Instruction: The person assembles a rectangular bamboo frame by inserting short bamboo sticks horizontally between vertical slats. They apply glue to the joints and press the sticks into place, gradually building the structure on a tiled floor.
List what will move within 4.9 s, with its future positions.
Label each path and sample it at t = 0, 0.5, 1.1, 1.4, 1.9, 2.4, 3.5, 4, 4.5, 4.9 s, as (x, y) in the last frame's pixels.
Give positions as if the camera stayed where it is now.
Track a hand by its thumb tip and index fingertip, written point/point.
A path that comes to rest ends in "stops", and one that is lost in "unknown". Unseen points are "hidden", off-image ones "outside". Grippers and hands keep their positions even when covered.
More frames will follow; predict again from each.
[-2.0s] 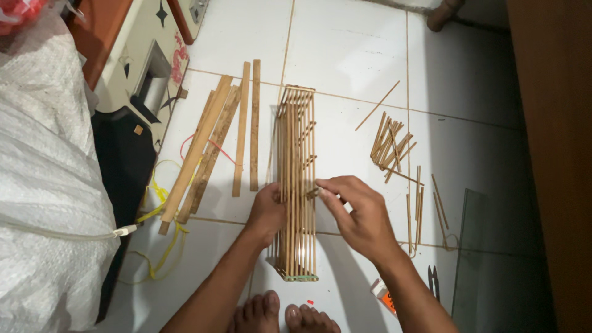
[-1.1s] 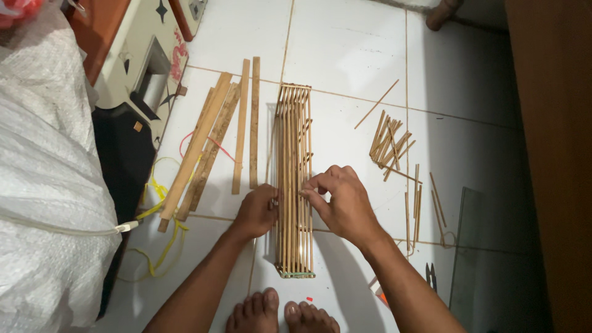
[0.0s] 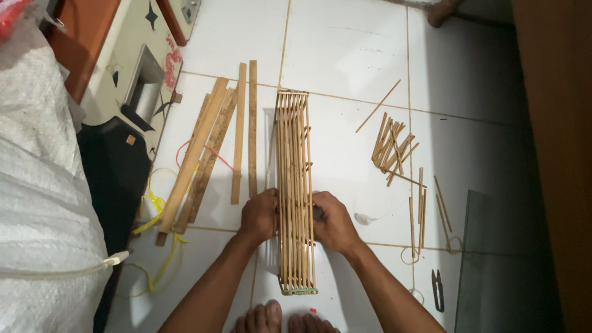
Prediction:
rectangular bamboo frame: (295, 192) (297, 195) (307, 195) (319, 195) (329, 195) (328, 198) (320, 201) (304, 200) stops
left hand: (283, 209)/(278, 205) (274, 197)/(282, 197) (284, 221)/(279, 201) (293, 223)/(287, 205) (311, 219)/(299, 208) (306, 219)/(300, 209) (300, 222)/(287, 192) (278, 216)/(283, 192) (304, 219)/(299, 209) (302, 215)/(300, 204)
right hand: (301, 217)/(301, 200) (296, 217)/(295, 207) (307, 222)/(305, 207) (328, 210)/(320, 209) (339, 203)/(325, 202) (336, 201)/(326, 200) (329, 207)/(318, 202) (306, 219)/(302, 208) (302, 221)/(300, 211) (300, 222)/(299, 207)

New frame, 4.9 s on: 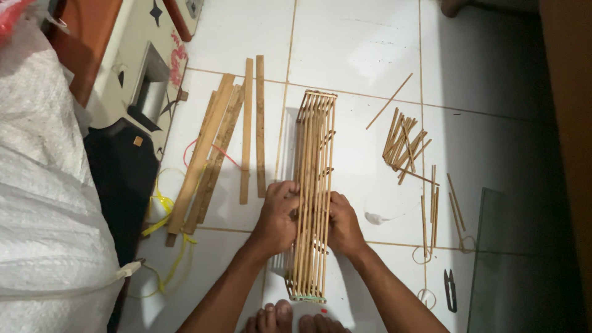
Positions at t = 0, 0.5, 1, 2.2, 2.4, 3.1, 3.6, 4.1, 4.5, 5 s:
rectangular bamboo frame: (313, 196) (293, 193) (291, 191) (298, 191) (300, 193) (290, 190) (294, 181) (298, 179) (306, 183) (308, 184)
short bamboo stick: hidden (299, 208) (298, 205) (302, 205) (303, 205) (299, 206) (308, 191) (310, 176) (319, 180) (321, 185)
left hand: (311, 215)/(308, 203) (294, 211)/(294, 204) (294, 211)/(295, 202) (293, 208)/(290, 198) (297, 212)/(293, 200) (284, 207)/(287, 202) (296, 198)/(298, 188) (296, 190)/(298, 187) (306, 192)/(306, 184) (308, 196)/(309, 183)
right hand: (308, 221)/(307, 206) (314, 222)/(316, 202) (310, 222)/(306, 213) (320, 221)/(319, 209) (317, 224)/(318, 209) (311, 219)/(309, 221) (324, 210)/(320, 213) (338, 207)/(320, 210) (342, 209)/(320, 212) (341, 213)/(318, 214)

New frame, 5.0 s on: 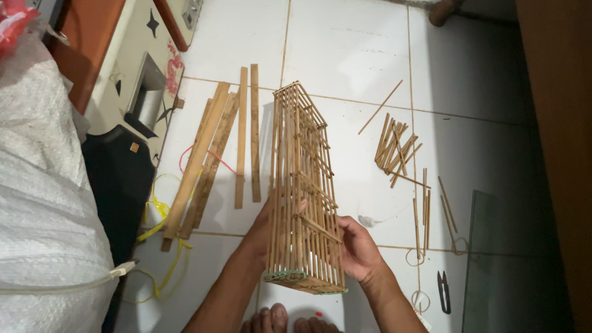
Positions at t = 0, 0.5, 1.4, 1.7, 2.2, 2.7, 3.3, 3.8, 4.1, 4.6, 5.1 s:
rectangular bamboo frame: (303, 189) (306, 190) (308, 192) (309, 194) (312, 194) (309, 194) (308, 194) (318, 202) (325, 207) (323, 204) (330, 203)
short bamboo stick: (317, 190) (320, 191) (321, 193) (325, 195) (326, 195) (325, 195) (325, 196) (322, 212) (330, 219) (335, 218) (345, 230)
left hand: (303, 200)/(305, 187) (306, 203)/(305, 187) (308, 203)/(313, 190) (309, 199)/(318, 188) (310, 206)/(315, 189) (310, 204)/(312, 191) (311, 211)/(310, 196) (310, 222)/(308, 208) (314, 226)/(308, 212) (299, 203)/(299, 196) (337, 217)/(338, 215)
right hand: (337, 216)/(314, 218) (334, 220)/(313, 219) (337, 218)/(313, 219) (337, 218)/(312, 218) (338, 221)/(311, 218) (338, 221)/(311, 217) (338, 220)/(322, 218) (322, 231)/(328, 218) (322, 232)/(324, 216) (339, 224)/(339, 213) (383, 245)/(382, 240)

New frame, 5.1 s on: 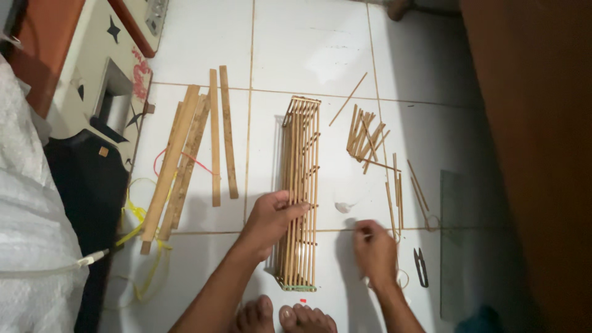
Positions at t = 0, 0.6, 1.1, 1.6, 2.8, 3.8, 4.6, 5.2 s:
rectangular bamboo frame: (300, 194) (302, 199) (305, 210) stops
short bamboo stick: (391, 211) (397, 195) (352, 182) (332, 182) (327, 144) (304, 139) (308, 145) (306, 148)
left hand: (307, 206)/(309, 205) (308, 210)/(310, 209) (316, 203)/(312, 203) (318, 191)/(316, 188) (318, 193)/(316, 189) (317, 199)/(316, 192) stops
right hand: (359, 231)/(358, 227) (396, 205)/(397, 208) (376, 197)/(376, 190) (351, 187)/(351, 185) (347, 145)/(347, 146) (317, 134)/(317, 136) (316, 136)/(316, 130) (312, 146)/(316, 134)

